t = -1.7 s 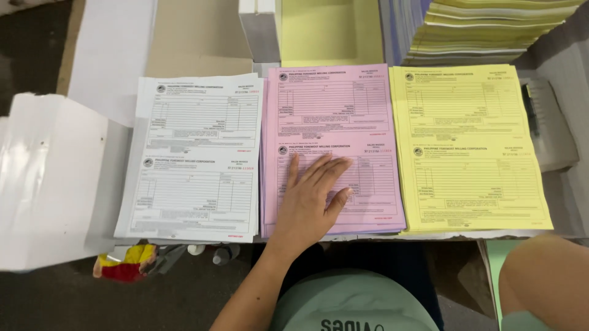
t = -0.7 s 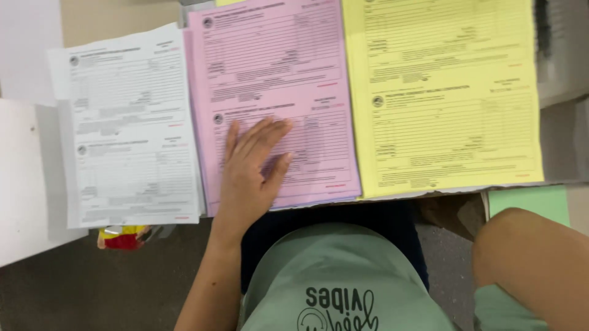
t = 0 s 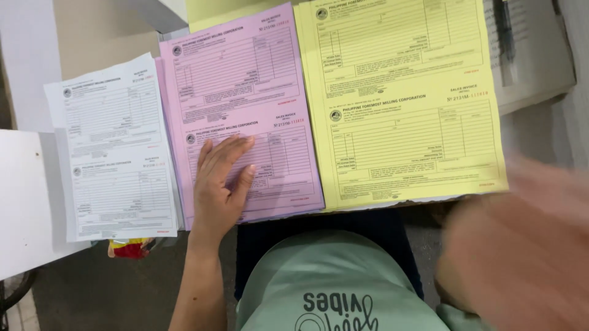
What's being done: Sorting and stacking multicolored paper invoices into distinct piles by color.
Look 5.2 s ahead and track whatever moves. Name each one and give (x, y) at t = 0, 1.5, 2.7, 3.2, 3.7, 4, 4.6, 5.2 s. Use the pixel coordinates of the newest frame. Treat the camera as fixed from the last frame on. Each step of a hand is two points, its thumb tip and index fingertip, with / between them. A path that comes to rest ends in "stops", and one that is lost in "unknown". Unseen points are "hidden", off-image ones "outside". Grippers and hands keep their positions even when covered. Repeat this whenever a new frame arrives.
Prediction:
left hand: (254, 164)/(251, 142) (269, 169)/(266, 145) (255, 222)/(263, 200) (165, 266)/(157, 226) (176, 240)/(174, 216) (197, 249)/(193, 219) (296, 155)/(308, 116) (300, 9)/(295, 16)
right hand: (427, 247)/(429, 170) (321, 181)/(324, 139) (293, 122)/(293, 104) (175, 47)/(168, 17) (158, 62)/(155, 32) (192, 111)/(174, 70) (445, 105)/(497, 52) (434, 113)/(489, 65)

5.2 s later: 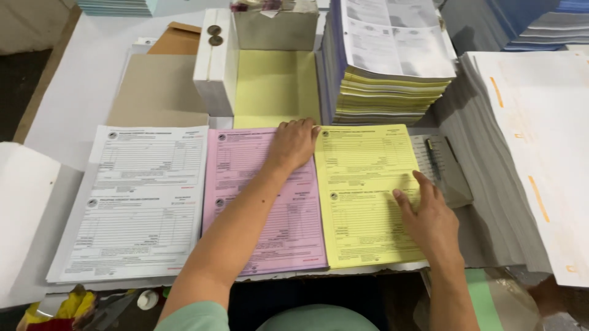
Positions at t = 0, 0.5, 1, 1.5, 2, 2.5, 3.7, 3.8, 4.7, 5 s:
right hand: (395, 194)/(417, 174) (354, 200)/(370, 176) (356, 199)/(371, 177) (355, 200)/(370, 177) (355, 200)/(370, 177) (355, 200)/(370, 177) (355, 200)/(368, 178) (356, 200)/(369, 178) (309, 114)/(314, 91) (308, 125)/(305, 119)

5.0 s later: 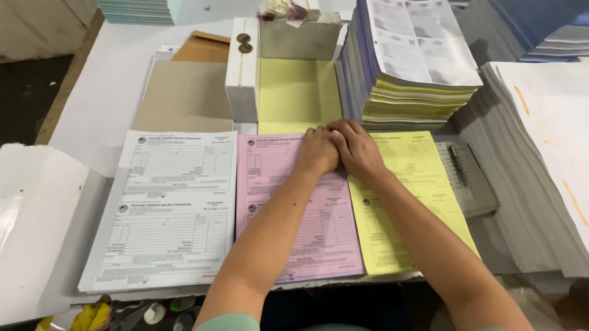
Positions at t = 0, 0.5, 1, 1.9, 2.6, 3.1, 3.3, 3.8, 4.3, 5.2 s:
white invoice sheet: (173, 205) (173, 205) (173, 205) (147, 222) (130, 230) (271, 217) (271, 221) (264, 181) (270, 191) (385, 202)
pink invoice sheet: (299, 204) (299, 204) (299, 204) (299, 204) (299, 204) (299, 204) (299, 204) (288, 225) (285, 241) (456, 197)
white invoice sheet: hidden hidden hidden hidden (108, 248) (152, 213) (151, 217) (144, 227) (129, 222) (207, 210)
left hand: (337, 146)/(337, 140) (340, 123)/(341, 113) (178, 152)/(168, 123) (35, 287)/(46, 276) (155, 296)/(141, 263) (150, 269)/(154, 265) (152, 274)/(153, 271) (152, 277)/(147, 276) (105, 258)/(96, 249) (241, 245)/(270, 228)
right hand: (336, 134)/(331, 128) (360, 119)/(350, 113) (328, 142)/(327, 133) (142, 297)/(150, 288) (186, 285)/(141, 276) (289, 293)/(292, 277) (286, 290)/(289, 283) (292, 249)/(305, 233) (286, 248)/(293, 252) (408, 286)/(406, 267)

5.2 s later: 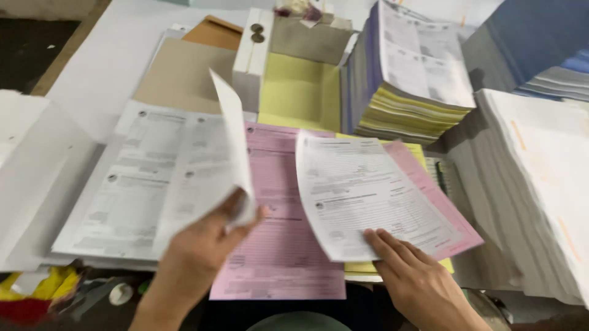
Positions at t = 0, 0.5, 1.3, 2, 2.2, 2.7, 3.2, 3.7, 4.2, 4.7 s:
white invoice sheet: (368, 198) (381, 200) (386, 139) (387, 198) (382, 195) (379, 189) (385, 193) (382, 174) (389, 171) (389, 174)
pink invoice sheet: (433, 202) (429, 193) (480, 221) (448, 205) (442, 203) (442, 200) (437, 198) (436, 197) (443, 200) (444, 201)
yellow invoice sheet: (368, 267) (368, 267) (453, 189) (380, 229) (385, 226) (396, 217) (359, 218) (378, 148) (373, 140) (395, 144)
white invoice sheet: (212, 170) (290, 201) (315, 136) (363, 246) (366, 240) (358, 227) (338, 227) (386, 187) stops
pink invoice sheet: (278, 225) (278, 225) (246, 170) hidden hidden hidden hidden (404, 196) (400, 193) (387, 195)
yellow invoice sheet: hidden hidden (419, 146) (419, 146) (419, 146) (419, 146) (399, 264) (402, 225) (398, 220) (391, 223)
white invoice sheet: (124, 184) (124, 184) (124, 184) (124, 184) (124, 184) (124, 184) (124, 184) (124, 184) (159, 195) (152, 198)
left hand: (228, 229)/(257, 214) (263, 292)/(260, 279) (219, 206)/(224, 179) (373, 282)/(373, 261) (375, 271)/(377, 259) (379, 266)/(378, 261) (385, 257)/(386, 250) (167, 271)/(172, 255) (142, 270)/(148, 261) (112, 265)/(113, 255)
right hand: (382, 280)/(381, 262) (398, 277)/(405, 272) (451, 239)/(480, 209) (404, 269)/(390, 251) (400, 266)/(387, 244) (403, 260)/(397, 239) (393, 275)/(392, 248) (424, 250)/(420, 244) (417, 247)/(417, 244) (406, 246)/(402, 244)

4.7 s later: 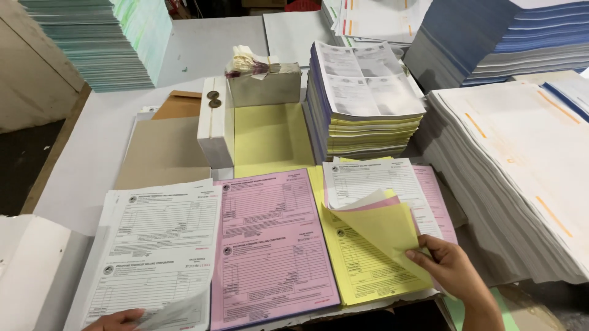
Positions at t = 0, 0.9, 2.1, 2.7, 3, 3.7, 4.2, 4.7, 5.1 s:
white invoice sheet: (375, 184) (376, 180) (374, 179) hidden hidden (353, 200) (370, 214) (359, 181) (360, 181)
pink invoice sheet: (433, 200) (433, 195) (432, 196) (512, 276) (535, 125) (405, 198) (421, 207) (421, 203) (427, 202)
yellow invoice sheet: (364, 160) (358, 156) (349, 158) hidden hidden hidden hidden hidden hidden
yellow invoice sheet: (387, 234) (387, 229) (388, 231) (445, 192) (471, 151) (372, 240) (371, 252) hidden hidden
white invoice sheet: (156, 260) (266, 240) (283, 240) (190, 216) (309, 212) (334, 264) (331, 260) (362, 192) (357, 189)
pink invoice sheet: (271, 244) (271, 244) (309, 283) (228, 201) (393, 200) (369, 225) (354, 241) (374, 198) (378, 197)
yellow invoice sheet: (359, 262) (359, 262) (359, 262) (359, 262) (359, 262) (359, 262) (359, 262) (396, 234) (401, 234)
left hand: outside/(133, 323) (284, 329)/(269, 318) (283, 307)/(270, 305) (218, 247)/(222, 223) (356, 285)/(372, 254) (384, 289)/(383, 280) (387, 288)/(387, 274) (266, 310)/(273, 290) outside/(161, 327)
right hand: (410, 253)/(407, 251) (411, 252)/(408, 251) (409, 251)/(404, 244) (488, 215)/(493, 186) (508, 214)/(496, 212) (410, 277)/(392, 252) (405, 296)/(395, 266) (410, 262)/(408, 249) (418, 260)/(415, 251)

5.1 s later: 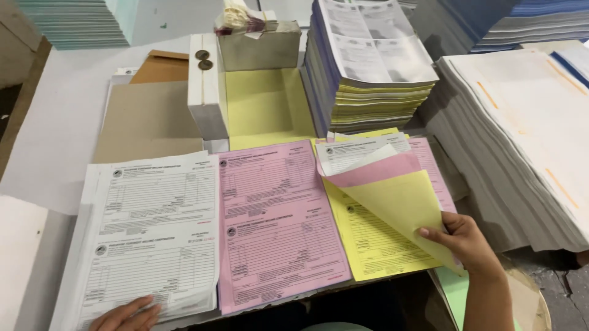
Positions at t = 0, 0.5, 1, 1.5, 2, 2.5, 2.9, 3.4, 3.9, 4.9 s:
white invoice sheet: (364, 154) (361, 155) (361, 152) (363, 148) (361, 147) (365, 172) (369, 203) (362, 195) (361, 191) (357, 187)
pink invoice sheet: (433, 175) (428, 176) (432, 175) (431, 171) (431, 169) (465, 102) (429, 185) (410, 181) (409, 177) (407, 177)
yellow invoice sheet: (405, 207) (397, 207) (412, 210) (426, 206) (426, 205) (523, 174) (437, 299) (454, 263) (449, 255) hidden
white invoice sheet: (155, 239) (130, 243) (274, 220) (284, 220) (282, 218) (320, 193) (341, 167) (351, 266) (352, 261) (346, 240)
pink invoice sheet: (279, 221) (279, 221) (279, 221) (327, 265) (314, 244) (378, 190) hidden hidden hidden (377, 221)
left hand: (154, 320)/(155, 307) (115, 303)/(110, 286) (289, 297)/(287, 281) (292, 288)/(286, 282) (281, 274)/(278, 271) (334, 250)/(345, 216) (390, 271)/(386, 264) (393, 269)/(395, 257) (392, 279)/(392, 255) (395, 253)/(397, 240)
right hand: (422, 232)/(417, 224) (419, 234)/(415, 225) (417, 234)/(413, 222) (416, 234)/(409, 221) (424, 229)/(418, 218) (536, 188)/(532, 157) (428, 257)/(424, 257) (428, 273)/(410, 252) (417, 268)/(404, 242) (415, 255)/(413, 240)

